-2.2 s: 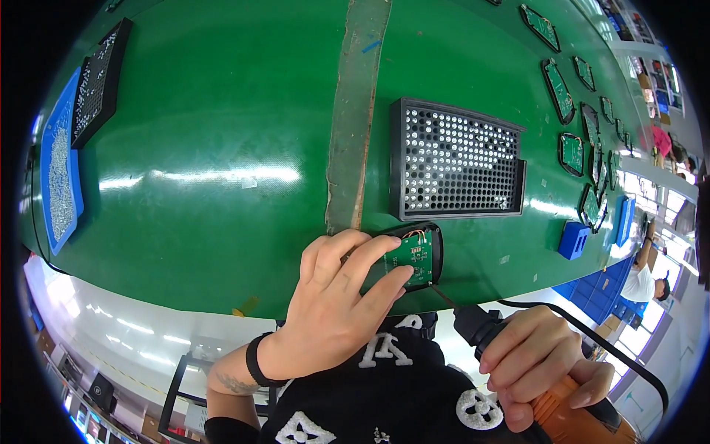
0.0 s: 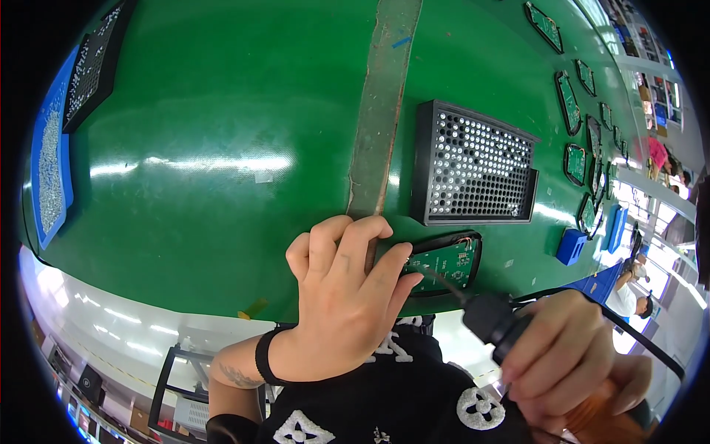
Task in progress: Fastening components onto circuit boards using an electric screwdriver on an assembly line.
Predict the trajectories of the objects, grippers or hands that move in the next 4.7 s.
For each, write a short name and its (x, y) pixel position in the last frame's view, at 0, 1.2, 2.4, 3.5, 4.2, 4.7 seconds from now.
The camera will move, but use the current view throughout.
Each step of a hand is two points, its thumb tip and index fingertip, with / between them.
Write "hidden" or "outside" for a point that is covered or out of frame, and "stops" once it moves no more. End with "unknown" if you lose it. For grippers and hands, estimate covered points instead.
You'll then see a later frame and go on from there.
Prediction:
orange electric screwdriver: (560, 377) (553, 391) (645, 263) (549, 369) (548, 364) (545, 358)
green circuit board in black housing: hidden hidden (474, 27) (414, 247) stops
left hand: (401, 281)/(404, 251) (400, 280)/(405, 250) (453, 45)/(466, 8) (398, 279)/(411, 260) stops
right hand: (550, 425)/(652, 389) (481, 415)/(598, 391) (627, 247)/(670, 215) (521, 411)/(594, 402) (515, 397)/(592, 380) (504, 395)/(580, 373)

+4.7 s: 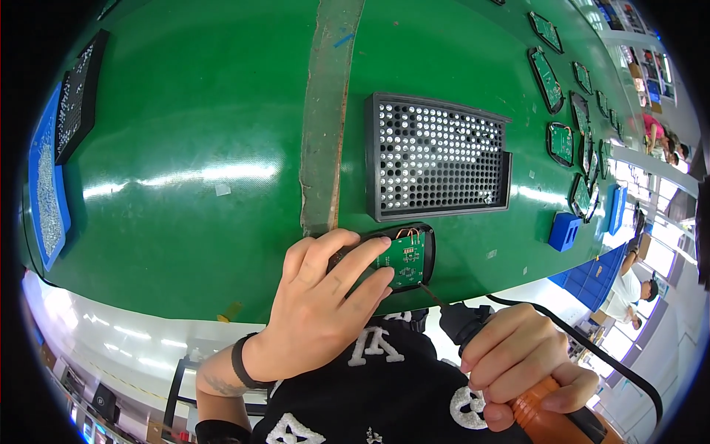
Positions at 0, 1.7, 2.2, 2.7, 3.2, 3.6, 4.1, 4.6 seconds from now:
orange electric screwdriver: (521, 383) (577, 280) (570, 355) (540, 361) (529, 366) (524, 370) (503, 383) (526, 399)
green circuit board in black housing: (386, 260) (391, 260) (392, 261) (385, 257) (380, 256) (376, 258) (370, 260) (383, 259)
left hand: (372, 293)/(379, 273) (377, 282)/(371, 248) (375, 285)/(372, 247) (372, 283)/(371, 244) (372, 284)/(368, 244) (368, 290)/(361, 246) (364, 294)/(356, 252) (371, 274)/(368, 243)
right hand: (476, 420)/(560, 404) (593, 334)/(689, 227) unknown

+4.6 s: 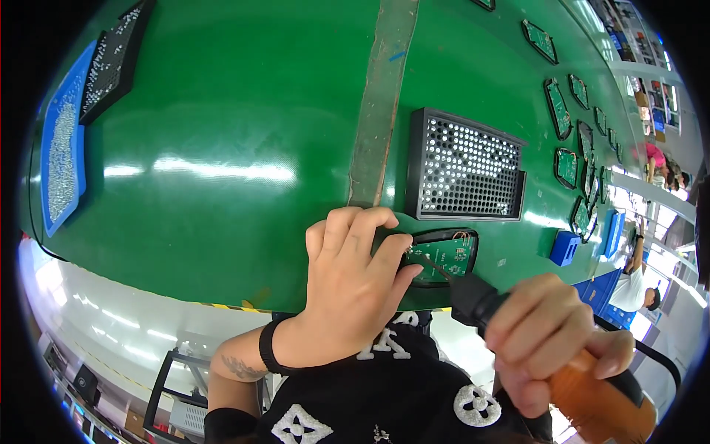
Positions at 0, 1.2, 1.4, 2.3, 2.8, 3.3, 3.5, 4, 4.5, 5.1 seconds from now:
orange electric screwdriver: (549, 361) (630, 311) (628, 312) (633, 252) (629, 230) (628, 242) (634, 262) (626, 360) (549, 369) (539, 365)
green circuit board in black housing: (430, 258) outside outside outside outside outside outside outside hidden hidden
green circuit board in black housing: hidden outside outside outside outside outside outside outside (431, 263) (433, 261)
left hand: (404, 271)/(411, 243) (481, 252)/(502, 242) (471, 243)/(489, 245) (418, 247)/(434, 229) (394, 256)/(396, 238) (394, 205)/(394, 176) (413, 4)/outside outside (416, 296)/(436, 270) (413, 292)/(437, 270)
right hand: (515, 404)/(612, 369) (632, 319)/(645, 284) (633, 322)/(644, 287) (611, 222)/(634, 202) (594, 195)/(617, 174) (585, 196)/(616, 172) (569, 218)/(617, 174) (616, 366)/(652, 336) (537, 411)/(606, 390) (522, 397)/(584, 390)

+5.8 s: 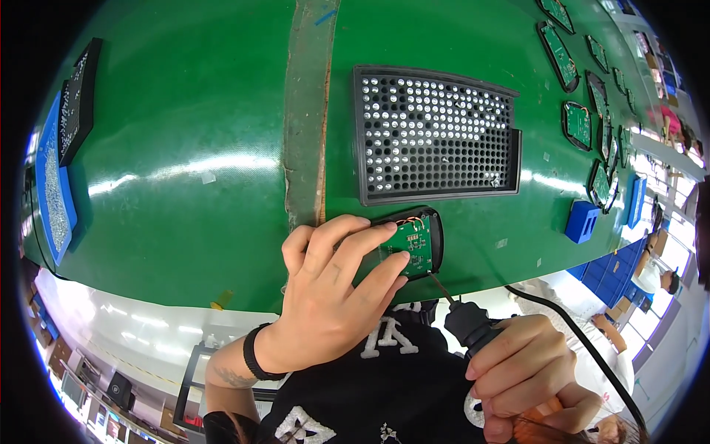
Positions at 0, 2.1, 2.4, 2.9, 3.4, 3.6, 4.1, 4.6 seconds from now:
orange electric screwdriver: (516, 383) (590, 244) (590, 358) (572, 380) (542, 411) (488, 418) (464, 408) (446, 429)
left hand: (384, 282)/(396, 259) (353, 271)/(342, 242) (359, 271)/(351, 236) (358, 288)/(358, 271) (362, 282)/(352, 251) (354, 269)/(344, 238) (356, 271)/(348, 241) (360, 269)/(354, 235)

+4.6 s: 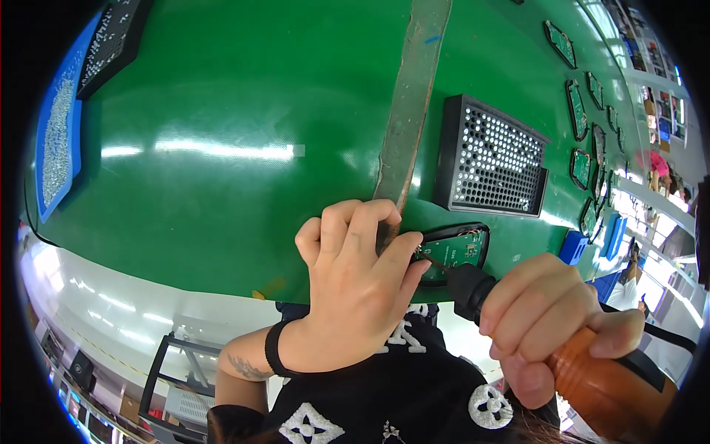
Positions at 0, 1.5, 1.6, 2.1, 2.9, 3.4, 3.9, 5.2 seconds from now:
orange electric screwdriver: (560, 355) (635, 245) (634, 245) (548, 366) (535, 369) (532, 367) (533, 365) (615, 264)
green circuit board in black housing: hidden (459, 150) (445, 178) (419, 254) (423, 255) (426, 256) hidden (451, 254)
left hand: (407, 272)/(417, 241) (410, 194)/(463, 145) (403, 229)/(450, 183) (404, 286)/(416, 268) unknown
right hand: (509, 384)/(611, 342) (629, 227)/(662, 204) (628, 227)/(662, 204) (536, 413)/(597, 408) (515, 406)/(562, 407) (516, 407)/(560, 404) (517, 406)/(568, 400) (638, 288)/(674, 236)

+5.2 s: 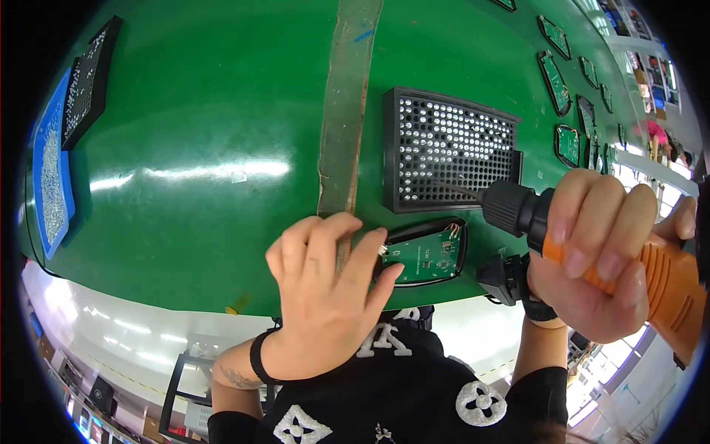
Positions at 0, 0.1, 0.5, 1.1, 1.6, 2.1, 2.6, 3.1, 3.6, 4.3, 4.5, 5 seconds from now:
orange electric screwdriver: (605, 255) (600, 246) (592, 231) (523, 369) (513, 365) (510, 373) (648, 284) (648, 217) (635, 210) (628, 216) (631, 235) (541, 371)
green circuit board in black housing: (422, 254) (422, 253) (421, 253) (420, 254) (419, 253) (421, 251) (438, 61) hidden hidden hidden hidden hidden
green circuit board in black housing: (504, 3) (504, 3) (504, 3) (504, 3) (504, 3) (504, 3) (504, 3) outside (431, 144) (391, 245) stops
left hand: (389, 275)/(387, 246) (378, 271)/(372, 240) unknown
right hand: (637, 285)/(681, 210) (632, 276)/(679, 208) (623, 266)/(667, 199) (513, 424)/(625, 402) (492, 420)/(610, 401) (456, 418)/(549, 432) (669, 311)/(695, 272) (644, 187)/(662, 170) (624, 177)/(653, 155) (626, 190)/(661, 161) (639, 231)/(672, 202) (525, 416)/(598, 404)

